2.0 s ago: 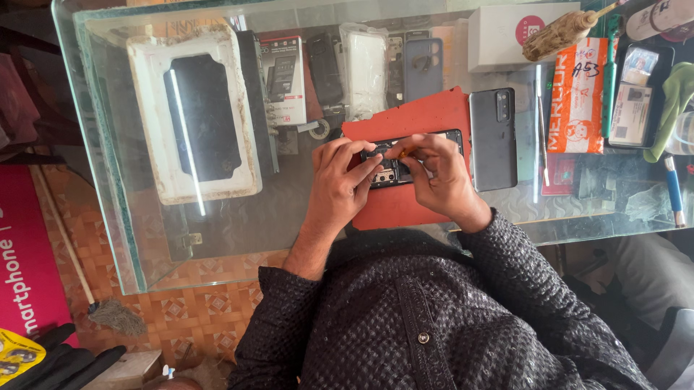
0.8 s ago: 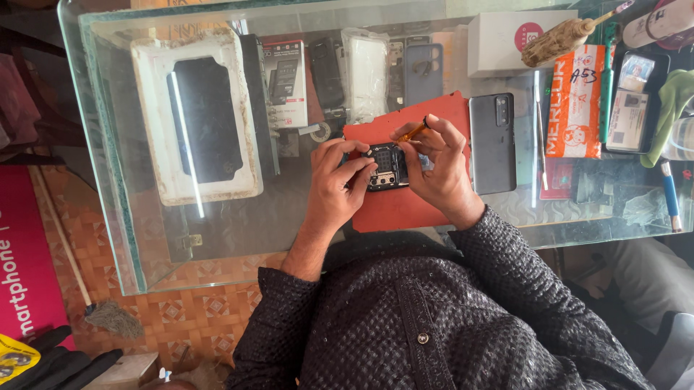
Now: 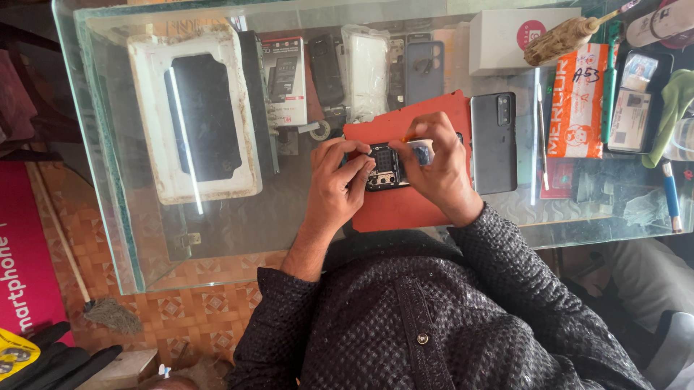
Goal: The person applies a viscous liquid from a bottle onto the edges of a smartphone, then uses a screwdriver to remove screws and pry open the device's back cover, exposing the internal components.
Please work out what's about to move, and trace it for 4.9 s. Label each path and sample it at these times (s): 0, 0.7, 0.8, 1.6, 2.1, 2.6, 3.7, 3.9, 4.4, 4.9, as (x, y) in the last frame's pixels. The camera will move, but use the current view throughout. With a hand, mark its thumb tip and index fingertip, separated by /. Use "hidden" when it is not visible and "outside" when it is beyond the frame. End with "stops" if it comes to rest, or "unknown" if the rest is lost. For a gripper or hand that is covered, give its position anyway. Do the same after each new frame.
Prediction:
orange precision screwdriver: (411, 138) (408, 136) (401, 140) (366, 201) (384, 202) (415, 130) (407, 138) (414, 138) (399, 142) (399, 139)
left hand: (376, 164)/(371, 163) (375, 166)/(372, 162) (375, 167)/(372, 163) (367, 161)/(366, 157) (356, 152)/(355, 144) (361, 154)/(360, 152) stops
right hand: (396, 139)/(419, 119) (396, 141)/(418, 118) (403, 148)/(411, 133) (398, 162)/(391, 146) (391, 192)/(382, 177) (407, 144)/(433, 122) (404, 149)/(423, 128) (399, 142)/(427, 120) (396, 142)/(405, 127) (404, 153)/(409, 141)

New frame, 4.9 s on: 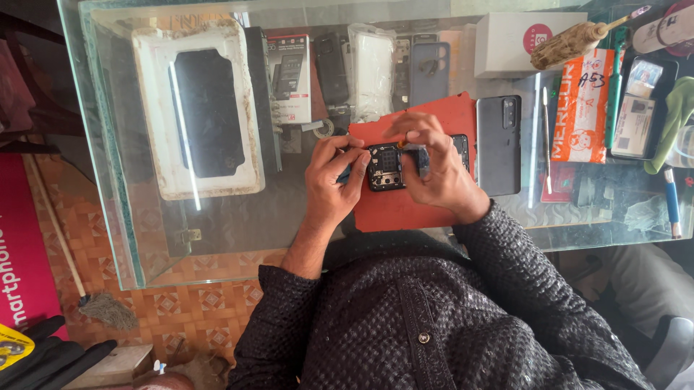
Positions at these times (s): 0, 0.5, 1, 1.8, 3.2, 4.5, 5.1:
orange precision screwdriver: (403, 140) (412, 137) (430, 127) (403, 136) (373, 139) hidden (339, 187)
left hand: (367, 155)/(366, 152) (367, 155)/(366, 152) (368, 155)/(366, 151) (366, 154)/(367, 148) (366, 154)/(367, 148) (395, 156)/(390, 154) (471, 155)/(473, 154)
right hand: (408, 154)/(414, 142) (397, 141)/(420, 118) (417, 141)/(451, 112) (396, 143)/(415, 122) (398, 150)/(387, 138) (446, 150)/(450, 142) (497, 148)/(505, 147)

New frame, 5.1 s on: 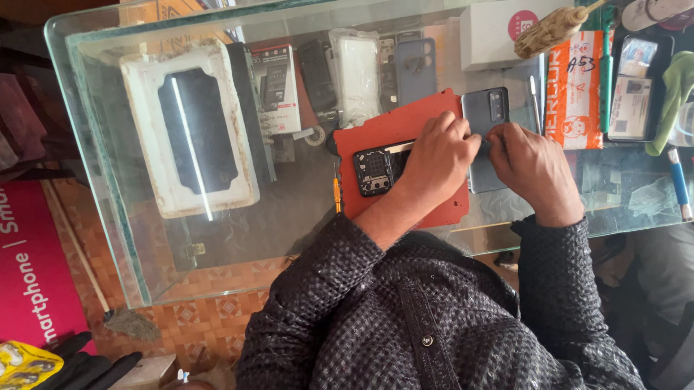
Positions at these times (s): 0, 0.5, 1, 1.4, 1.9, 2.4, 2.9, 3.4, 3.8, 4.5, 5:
orange precision screwdriver: (336, 192) (340, 196) (343, 200) (388, 203) (383, 152) (383, 156) (367, 171) (376, 160) (376, 158) (448, 135) (432, 126)
left hand: (465, 150)/(468, 148) (382, 156)/(365, 146) (348, 221)/(337, 215) (363, 215)/(356, 192) (378, 193)/(344, 151) (379, 192)/(347, 151) (377, 190)/(347, 150) (375, 191)/(351, 152) (379, 191)/(356, 157) (367, 171)/(364, 172) (358, 164)/(359, 170)
right hand: (492, 141)/(500, 139) (475, 150)/(474, 147) (371, 239)/(342, 215) (379, 195)/(367, 177) (380, 164)/(390, 136) (377, 165)/(386, 142) (381, 180)/(367, 174) (368, 170)/(374, 147) (379, 164)/(380, 144) (439, 148)/(468, 126) (426, 142)/(451, 114)

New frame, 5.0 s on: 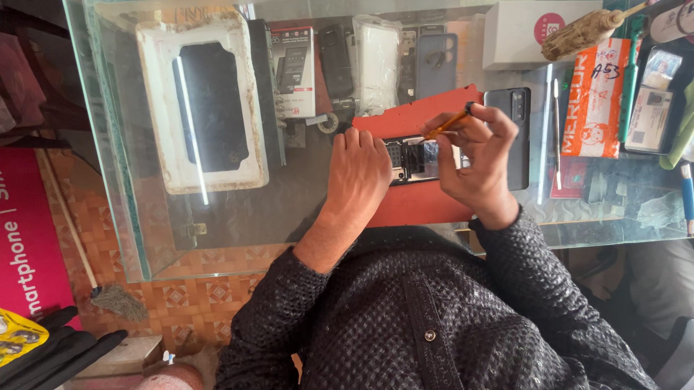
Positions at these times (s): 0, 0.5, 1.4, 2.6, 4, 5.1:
orange precision screwdriver: (448, 122) (442, 124) (438, 132) (430, 158) (411, 175) (397, 183)
left hand: (369, 155)/(369, 161) (377, 157)/(370, 159) (375, 163)/(372, 168) (374, 163)/(365, 156) (370, 156)/(370, 157) (376, 156)/(377, 140)
right hand: (442, 137)/(472, 110) (433, 137)/(462, 107) (429, 149)/(457, 117) (422, 172)/(451, 144) (404, 186)/(427, 170) (393, 197)/(406, 186)

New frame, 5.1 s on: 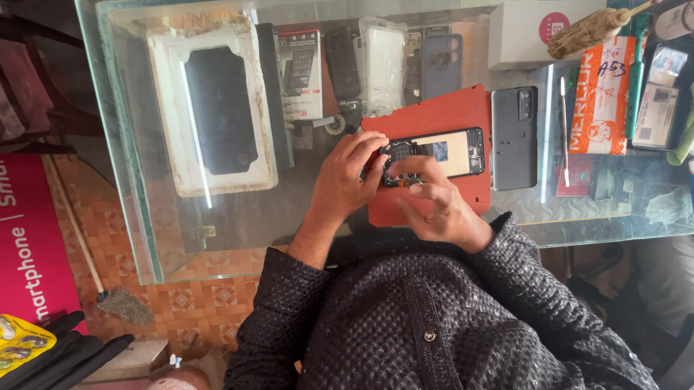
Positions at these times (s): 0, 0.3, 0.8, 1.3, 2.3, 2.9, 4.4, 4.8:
orange precision screwdriver: (406, 183) (400, 183) (403, 175) (399, 179) (405, 167) (394, 179) (399, 169) (400, 175)
left hand: (383, 157)/(384, 141) (383, 154)/(383, 140) (377, 154)/(377, 140) (377, 151)/(378, 137) (380, 183)/(374, 142) stops
right hand: (401, 196)/(415, 185) (407, 193)/(408, 183) (390, 183)/(403, 165) (407, 183)/(409, 175) (403, 176)/(419, 153) (390, 185)/(405, 170) (386, 181)/(402, 158) (399, 179)/(406, 159)

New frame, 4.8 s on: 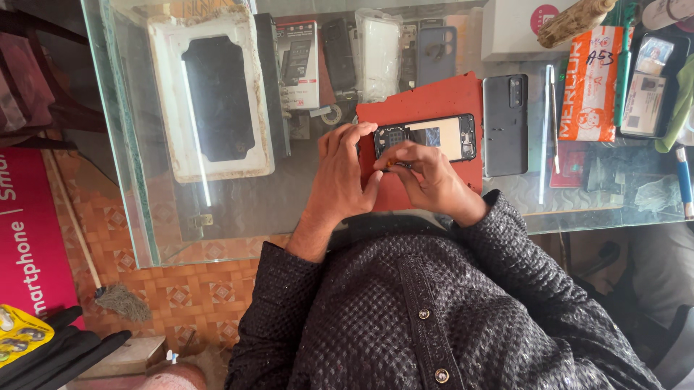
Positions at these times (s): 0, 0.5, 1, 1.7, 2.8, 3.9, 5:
orange precision screwdriver: (395, 164) (410, 140) (408, 140) hidden (391, 150) (405, 141) (372, 167)
left hand: (377, 174)/(367, 126) (384, 168)/(377, 150) (382, 165)/(379, 157) (370, 153)/(372, 148) stops
right hand: (394, 168)/(400, 147) (406, 150)/(430, 120) (403, 152)/(430, 120) (391, 171)/(390, 161) (379, 159)/(394, 136) (403, 153)/(422, 122) (384, 167)/(395, 164)

